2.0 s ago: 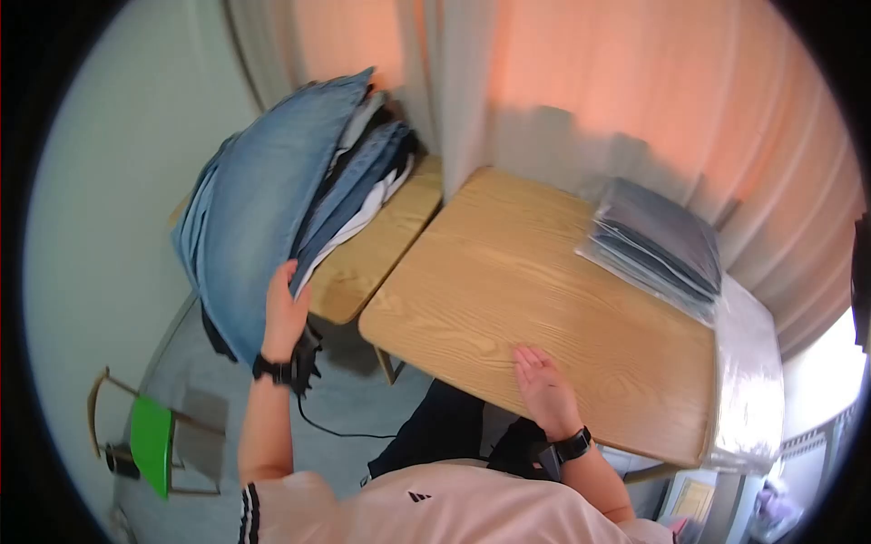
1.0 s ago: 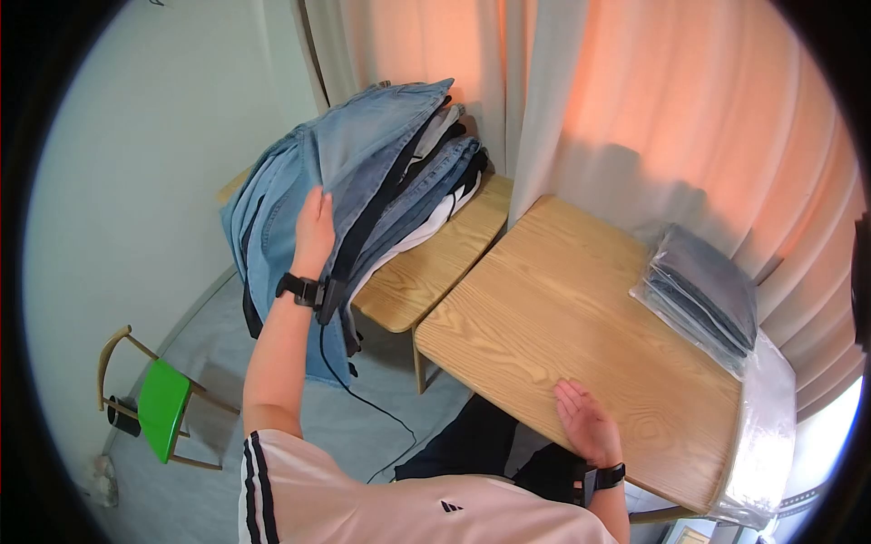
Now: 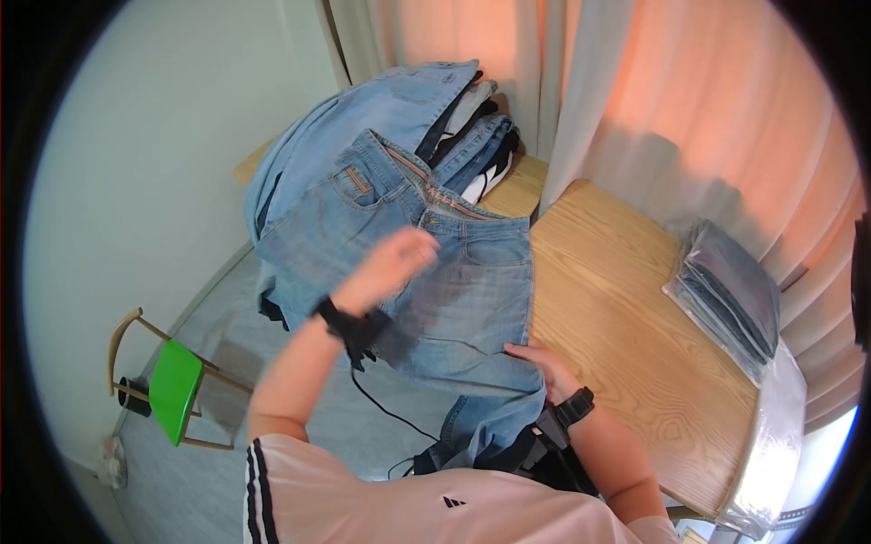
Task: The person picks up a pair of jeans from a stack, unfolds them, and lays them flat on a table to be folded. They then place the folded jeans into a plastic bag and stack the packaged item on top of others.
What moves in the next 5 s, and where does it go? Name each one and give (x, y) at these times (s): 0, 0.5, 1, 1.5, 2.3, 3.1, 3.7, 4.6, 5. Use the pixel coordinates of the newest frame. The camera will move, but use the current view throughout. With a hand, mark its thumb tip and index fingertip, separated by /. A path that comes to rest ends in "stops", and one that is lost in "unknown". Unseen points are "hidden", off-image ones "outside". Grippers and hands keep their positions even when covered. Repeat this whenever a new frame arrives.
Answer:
light blue jeans: (422, 299) (432, 277) (425, 339) outside (248, 408) (263, 383) (290, 431) (284, 455) (294, 459)
left hand: (432, 256)/(434, 251) (371, 178)/(344, 147) (307, 207)/(302, 178) (103, 452)/(105, 448) (115, 339)/(117, 321) (143, 307)/(149, 302) (301, 335)/(294, 326) (261, 355)/(247, 302) (230, 327)/(243, 268)
right hand: (507, 347)/(497, 337) (510, 345)/(497, 343) (500, 358)/(485, 342) (417, 390)/(400, 335) (351, 172)/(340, 153) (339, 182)/(343, 177) (307, 318)/(311, 313) (334, 347)/(320, 328) (367, 333)/(326, 283)

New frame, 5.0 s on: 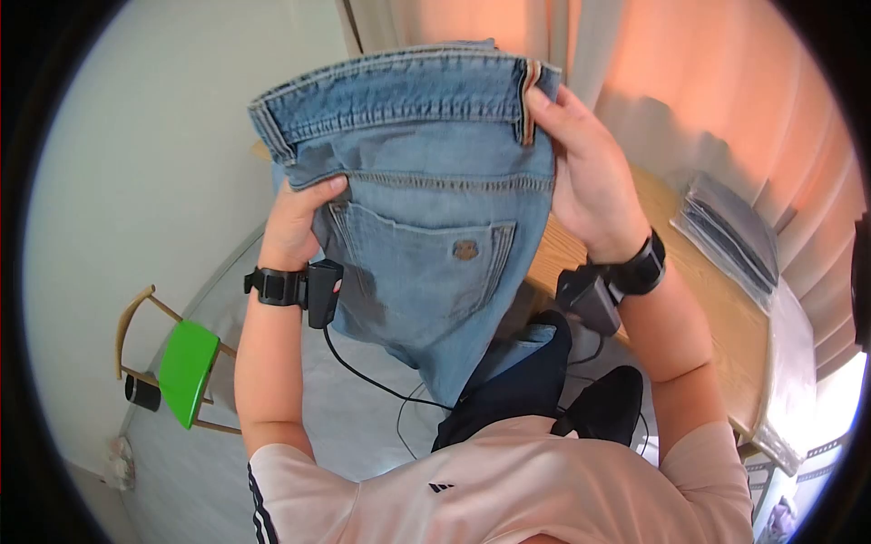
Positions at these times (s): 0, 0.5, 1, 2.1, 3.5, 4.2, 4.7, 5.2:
light blue jeans: (422, 258) (437, 177) (301, 147) (334, 212) (562, 260) (608, 265) (705, 263) (640, 308)
left hand: (340, 183)/(346, 149) outside unknown
right hand: (538, 87)/(505, 76) (517, 299)/(526, 245) (383, 248)/(375, 230) (452, 331)/(458, 333) (736, 313)/(739, 317) (772, 309)/(762, 313) (836, 385)/(833, 389) (786, 422)/(781, 429)

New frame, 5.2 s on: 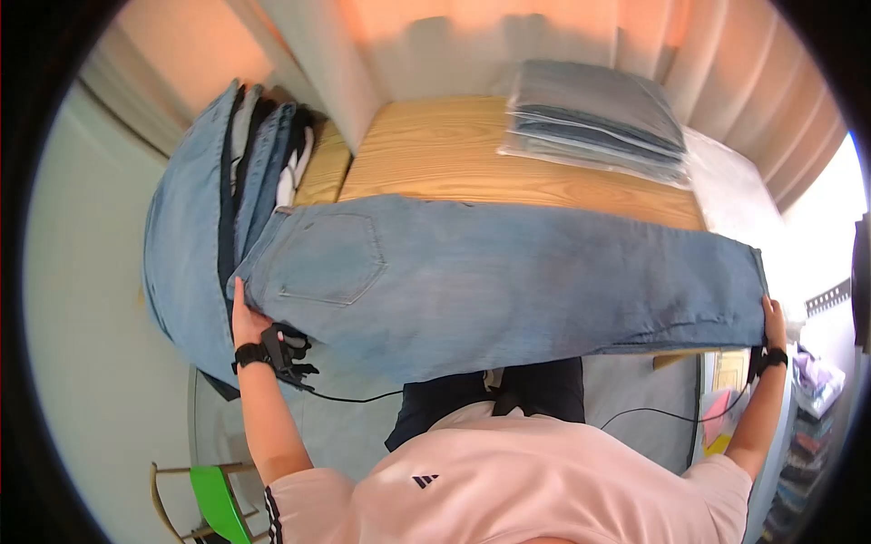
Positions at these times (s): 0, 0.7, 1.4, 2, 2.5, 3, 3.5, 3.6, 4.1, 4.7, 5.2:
light blue jeans: (497, 286) (493, 285) (521, 284) (539, 284) (550, 264) (553, 266) (520, 275) (520, 275) (520, 275) (520, 275) (502, 260)
left hand: (240, 279)/(261, 278) (242, 276)/(241, 276) (385, 200)/(385, 189) (384, 207)/(376, 203) (382, 206)/(374, 202) (381, 206)/(373, 202) (383, 205)/(380, 203) (386, 204)/(383, 201) (381, 191)/(380, 180) (425, 401)/(419, 337) (377, 356)/(384, 324)
right hand: (764, 296)/(761, 301) (760, 297)/(764, 299) (769, 294)/(772, 299) (768, 298)/(770, 299) (774, 317)/(773, 329) (775, 321)/(779, 320) (708, 303)/(713, 292) (665, 312)/(668, 295) (656, 313)/(656, 298) (454, 359)/(429, 334) (439, 340)/(429, 320)

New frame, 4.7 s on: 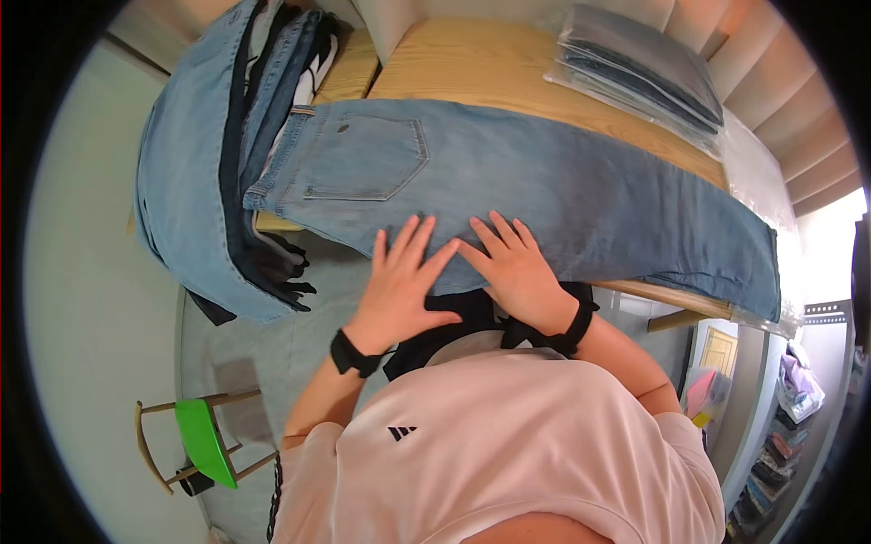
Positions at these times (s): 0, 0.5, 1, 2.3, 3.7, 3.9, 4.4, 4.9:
light blue jeans: (524, 193) (528, 187) (519, 193) (494, 182) (480, 180) (480, 183) (493, 164) (492, 164)
left hand: (451, 318)/(457, 243) (409, 260)/(424, 222) (411, 284)/(441, 257) (380, 191)/(378, 150) (308, 230)/(316, 196) (308, 229)/(317, 200) (328, 165)/(315, 176) (337, 159)/(321, 175)
right hand: (487, 274)/(465, 242) (479, 249)/(468, 227) (465, 289)/(452, 251) (479, 289)/(450, 254) (527, 271)/(509, 239) (566, 275)/(558, 249) (577, 216)/(579, 214) (578, 219)/(580, 213)

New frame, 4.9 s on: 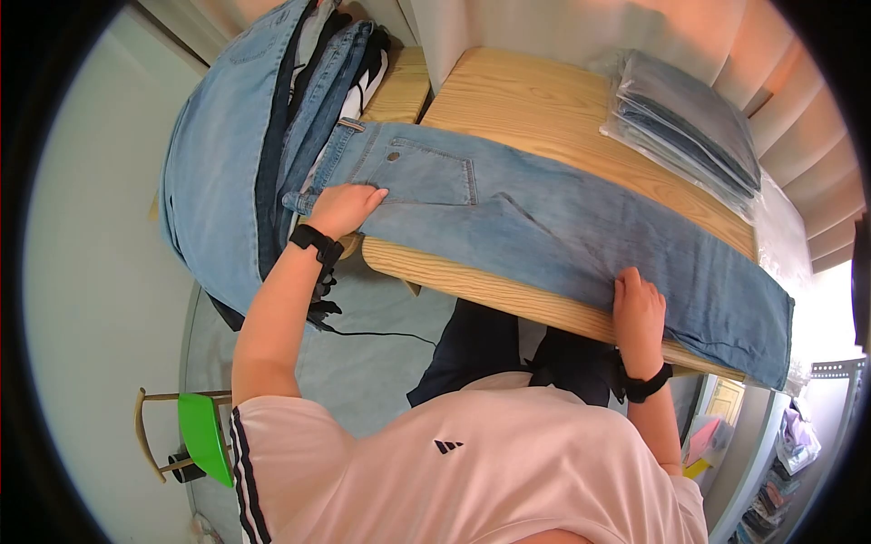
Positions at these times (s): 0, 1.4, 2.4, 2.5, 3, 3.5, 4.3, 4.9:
light blue jeans: (547, 224) (652, 265) (600, 248) (601, 245) (539, 222) (559, 230) (530, 219) (524, 222)
left hand: (385, 192)/(365, 205) (499, 267)/(513, 233) (501, 263)/(514, 231) (503, 266)/(515, 233) (502, 269)/(513, 236) (501, 268)/(515, 236) (483, 263)/(494, 235) (312, 185)/(323, 188)
right hand: (621, 286)/(623, 280) (778, 364)/(791, 371) (829, 319)/(822, 302) (827, 281)/(813, 261) (546, 282)/(548, 237) (582, 326)/(601, 270) (510, 301)/(521, 253) (515, 291)/(526, 253)

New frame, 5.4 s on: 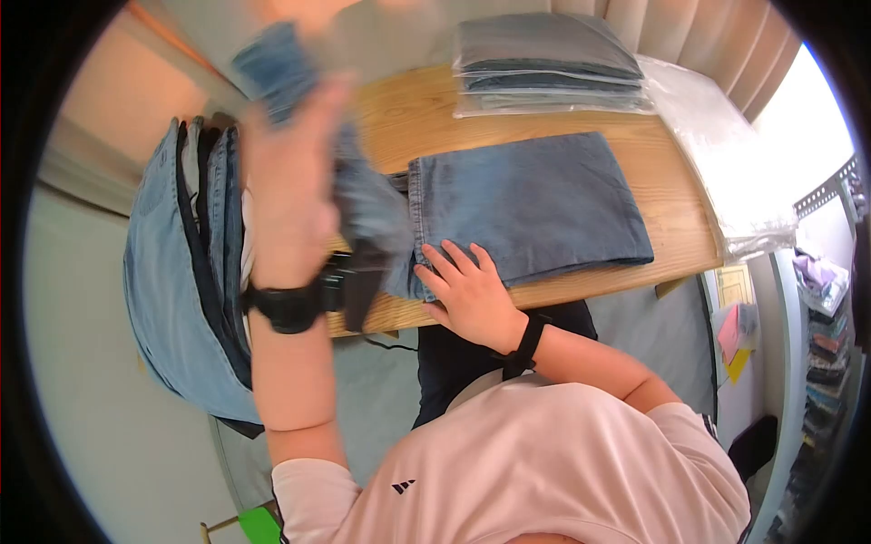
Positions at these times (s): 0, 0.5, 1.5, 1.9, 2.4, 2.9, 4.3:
light blue jeans: (456, 204) (541, 207) (541, 212) (536, 211) (529, 210) (535, 210) (519, 203)
left hand: (338, 93)/(333, 70) (456, 274)/(454, 226) (445, 284)/(438, 231) unknown
right hand: (430, 304)/(424, 269) (448, 309)/(447, 281) (658, 223)/(651, 193) (628, 253)/(599, 213) (607, 239)/(601, 216) (644, 249)/(618, 198) (600, 243)/(639, 212)

